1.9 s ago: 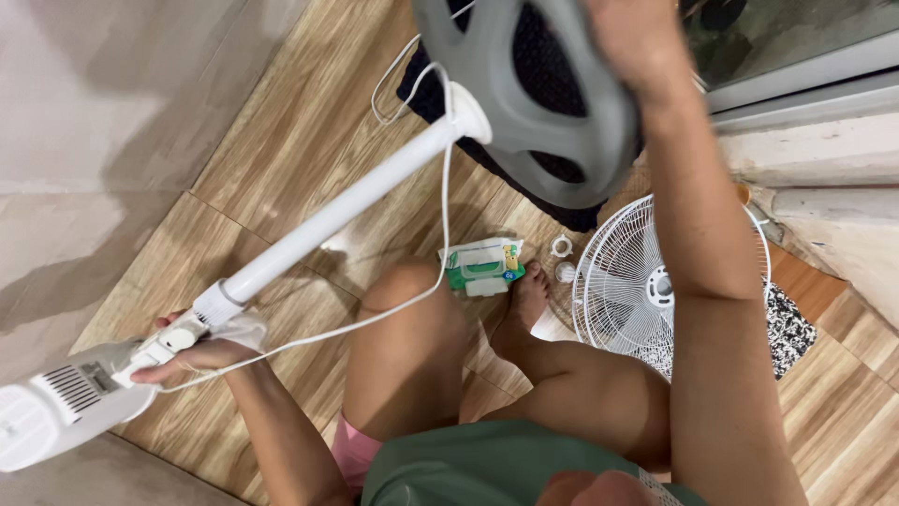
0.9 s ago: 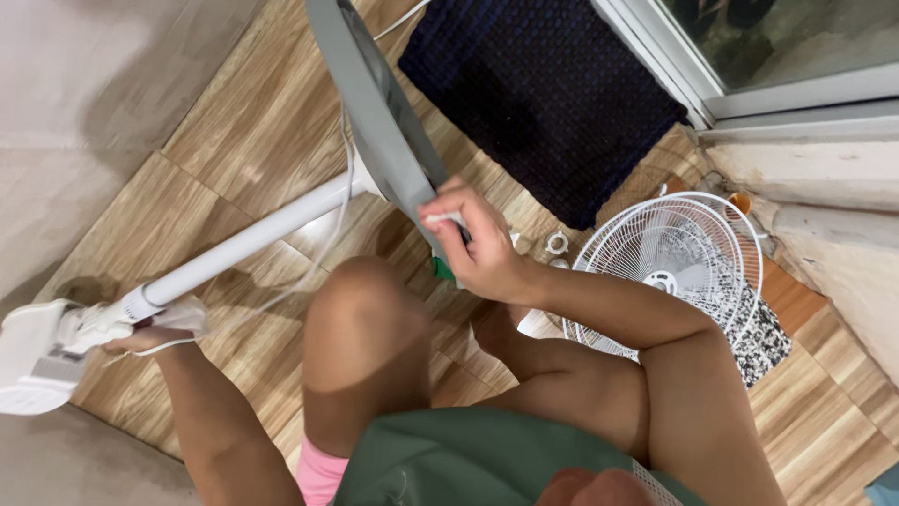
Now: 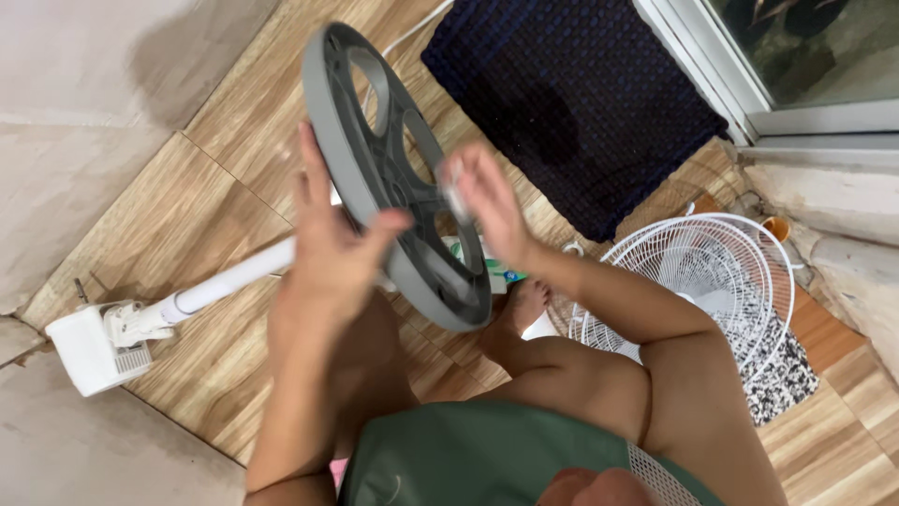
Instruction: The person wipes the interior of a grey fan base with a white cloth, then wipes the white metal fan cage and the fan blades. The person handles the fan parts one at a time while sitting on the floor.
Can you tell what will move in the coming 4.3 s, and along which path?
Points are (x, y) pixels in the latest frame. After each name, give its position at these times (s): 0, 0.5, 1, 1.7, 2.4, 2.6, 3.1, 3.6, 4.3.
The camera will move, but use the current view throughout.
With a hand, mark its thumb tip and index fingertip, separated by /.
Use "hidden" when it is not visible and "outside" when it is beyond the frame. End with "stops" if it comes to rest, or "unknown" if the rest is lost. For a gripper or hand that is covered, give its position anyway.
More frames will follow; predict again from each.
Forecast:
pedestal fan stand with grey base and white pole: (398, 190) (394, 200) (404, 195) (404, 206) (405, 213) (399, 213) (391, 217) (391, 211) (391, 199)
small crumpled white wipe: (452, 190) (350, 130) (365, 137) (349, 58) (342, 49) (357, 45) (344, 80) (397, 105) (393, 123)
left hand: (387, 207)/(290, 132) (354, 195)/(290, 132) (357, 181)/(304, 131) (377, 204)/(302, 140) (380, 218)/(303, 155) (377, 221)/(300, 154) (367, 230)/(289, 162) (365, 222)/(290, 157) (359, 208)/(282, 148)
right hand: (455, 185)/(444, 179) (351, 130)/(336, 128) (382, 130)/(370, 136) (355, 56)/(354, 49) (359, 59)/(363, 51) (365, 45)/(361, 43) (366, 91)/(349, 86) (398, 91)/(391, 95) (412, 128)/(396, 125)

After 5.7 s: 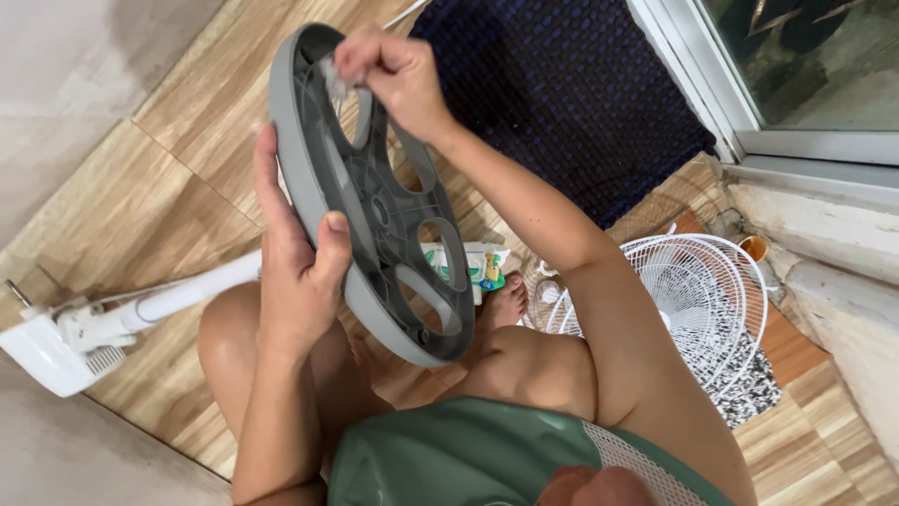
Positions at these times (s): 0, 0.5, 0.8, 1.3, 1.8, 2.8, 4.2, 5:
small crumpled white wipe: (336, 77) (347, 96) (322, 96) (345, 143) (381, 70) (369, 160) (415, 263) (372, 252)
left hand: (341, 212)/(260, 140) (339, 208)/(258, 133) (337, 208)/(255, 131) (332, 199)/(251, 122) (337, 210)/(251, 122) (346, 215)/(261, 128) (354, 206)/(279, 127) (322, 194)/(274, 132)
right hand: (346, 67)/(346, 70) (340, 107)/(338, 101) (330, 106)/(315, 86) (355, 152)/(352, 147) (379, 82)/(377, 86) (371, 163)/(366, 158) (416, 270)/(409, 261) (379, 270)/(375, 257)

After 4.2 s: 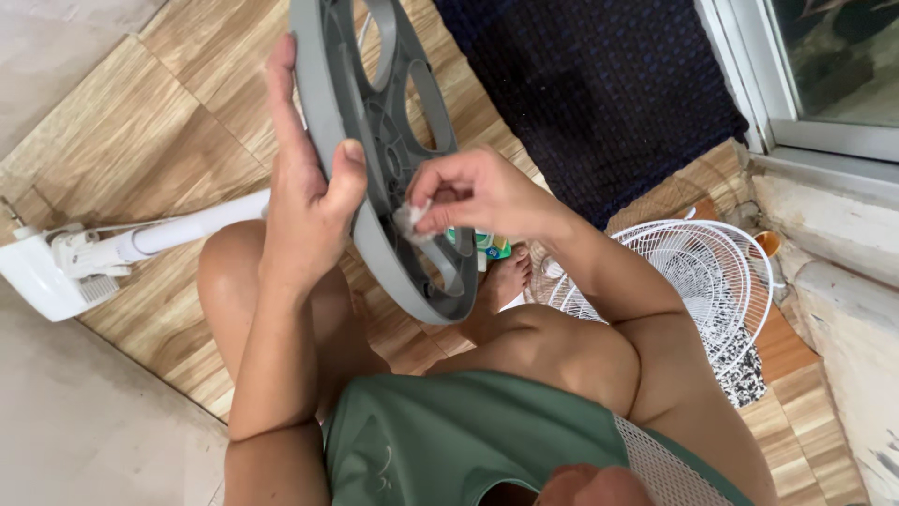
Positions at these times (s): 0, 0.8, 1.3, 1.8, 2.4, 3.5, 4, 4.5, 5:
pedestal fan stand with grey base and white pole: (382, 157) (367, 145) (396, 168) (391, 162) (387, 166) (392, 136) (403, 129) stops
small crumpled white wipe: (413, 219) (370, 201) hidden hidden (328, 16) (408, 162) (404, 173) (425, 171) (403, 98)
left hand: (353, 149)/(276, 57) (319, 130)/(270, 64) (353, 156)/(296, 76) (333, 150)/(271, 75) (324, 147)/(269, 74) (334, 135)/(268, 64) (351, 128)/(286, 59) stops
right hand: (414, 227)/(407, 217) (376, 221)/(373, 205) (341, 96)/(352, 98) (313, 40)/(321, 42) (339, 32)/(323, 17) (405, 161)/(407, 165) (405, 180)/(415, 180) (426, 167)/(428, 163) (411, 82)/(403, 77)

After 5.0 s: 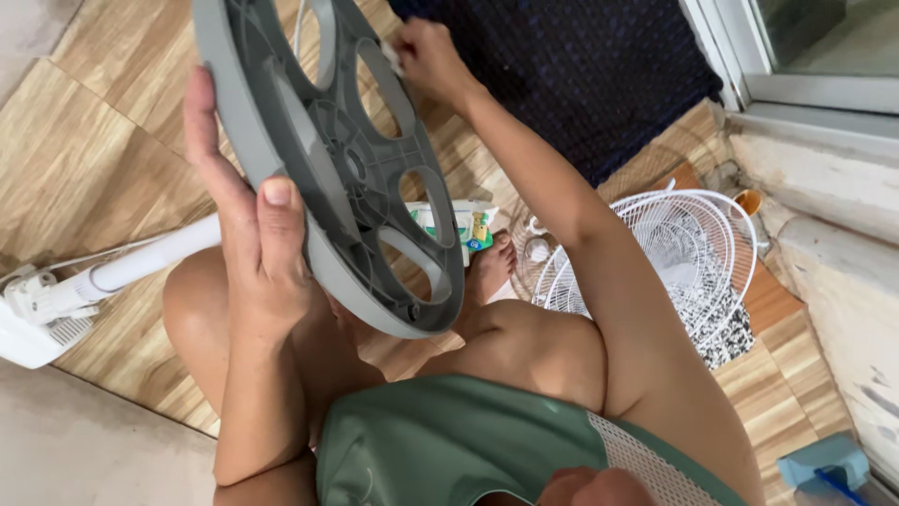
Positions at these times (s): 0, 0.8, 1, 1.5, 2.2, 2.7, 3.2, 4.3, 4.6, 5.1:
pedestal fan stand with grey base and white pole: (353, 164) (354, 147) (356, 137) (352, 145) (353, 145) (350, 143) (349, 136) (350, 120) (344, 124) (342, 129)
small crumpled white wipe: (392, 56) (401, 16) (379, 28) (385, 62) (413, 104) (410, 90) hidden (444, 174) (446, 177) (433, 200)
left hand: (275, 191)/(200, 97) (273, 182)/(195, 90) (282, 175)/(193, 88) (301, 164)/(184, 81) (302, 182)/(190, 96) (309, 169)/(191, 90) (314, 165)/(194, 90) (305, 165)/(159, 86) (308, 172)/(162, 98) (317, 174)/(176, 104)
right hand: (400, 36)/(389, 30) (395, 11)/(391, 12) (386, 34)/(386, 28) (382, 53)/(380, 45) (411, 93)/(412, 92) (403, 88)/(411, 87) (370, 62)/(369, 52) (446, 170)/(442, 171) (453, 181)/(453, 170) (435, 204)/(441, 197)

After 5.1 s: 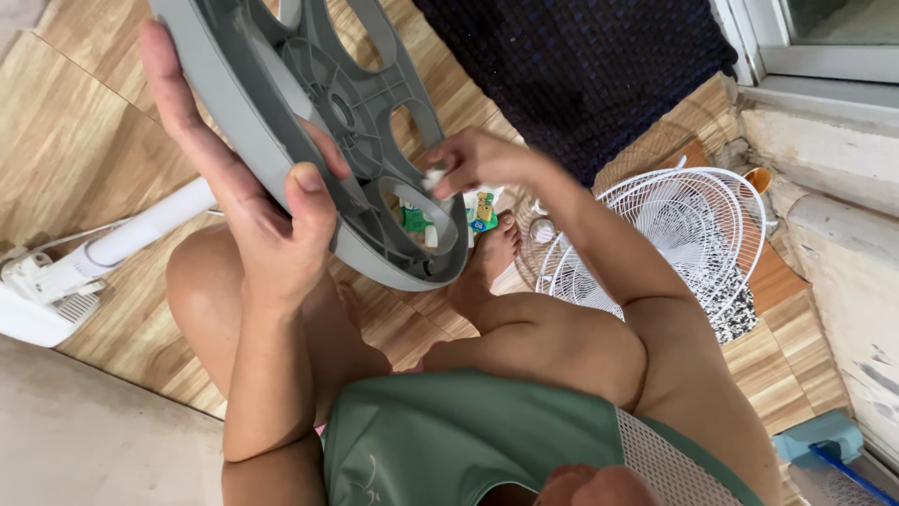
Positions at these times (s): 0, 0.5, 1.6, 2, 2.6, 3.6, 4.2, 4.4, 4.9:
pedestal fan stand with grey base and white pole: (339, 111) (331, 111) (325, 118) (324, 121) (320, 116) (325, 117) (324, 112) (322, 114) (314, 109)
small crumpled white wipe: (435, 179) hidden (358, 131) (372, 157) (360, 152) (424, 191) (446, 180) (444, 209) (454, 248)
left hand: (312, 162)/(160, 85) (307, 175)/(155, 97) (313, 192)/(165, 109) (315, 201)/(165, 116) (308, 199)/(157, 121) (302, 198)/(152, 114) (293, 195)/(140, 116) (290, 194)/(141, 117) (282, 182)/(134, 108)
right hand: (437, 184)/(444, 175) (393, 165)/(396, 161) (367, 125)/(369, 123) (381, 161)/(374, 158) (372, 157)/(359, 161) (423, 192)/(418, 190) (447, 185)/(444, 181) (446, 217)/(444, 213) (463, 257)/(449, 249)

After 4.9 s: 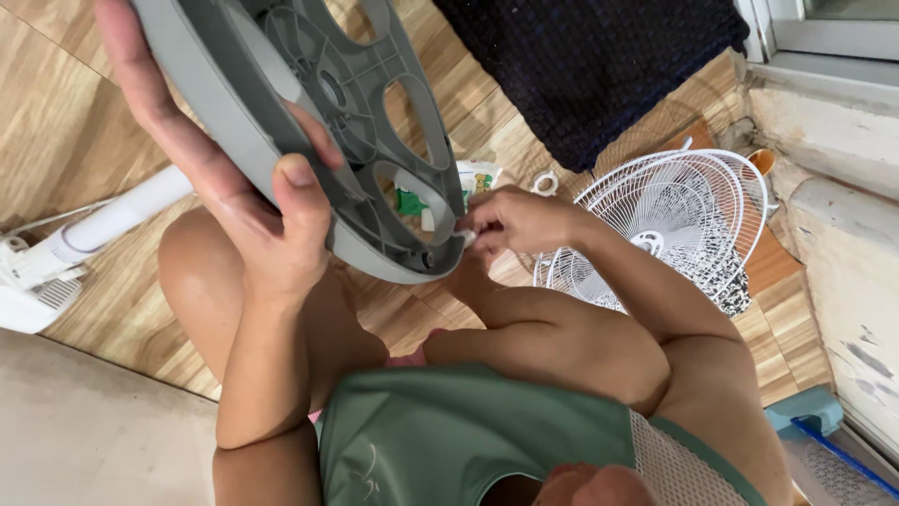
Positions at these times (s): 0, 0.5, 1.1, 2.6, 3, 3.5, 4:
pedestal fan stand with grey base and white pole: (330, 90) (328, 110) (324, 123) (329, 117) (324, 110) stops
small crumpled white wipe: (465, 236) (444, 282) (452, 220) (406, 247) (464, 215) (452, 218) (435, 254)
left hand: (295, 171)/(131, 83) (308, 163)/(162, 86) (313, 182)/(168, 100) (300, 190)/(148, 108) (295, 191)/(136, 107) (292, 188)/(130, 96) (285, 199)/(122, 103)
right hand: (474, 246)/(459, 237) (450, 285)/(452, 282) (448, 224)/(433, 232) (436, 243)/(418, 254) (480, 230)/(469, 224) (470, 228)/(453, 222) (438, 260)/(434, 247)

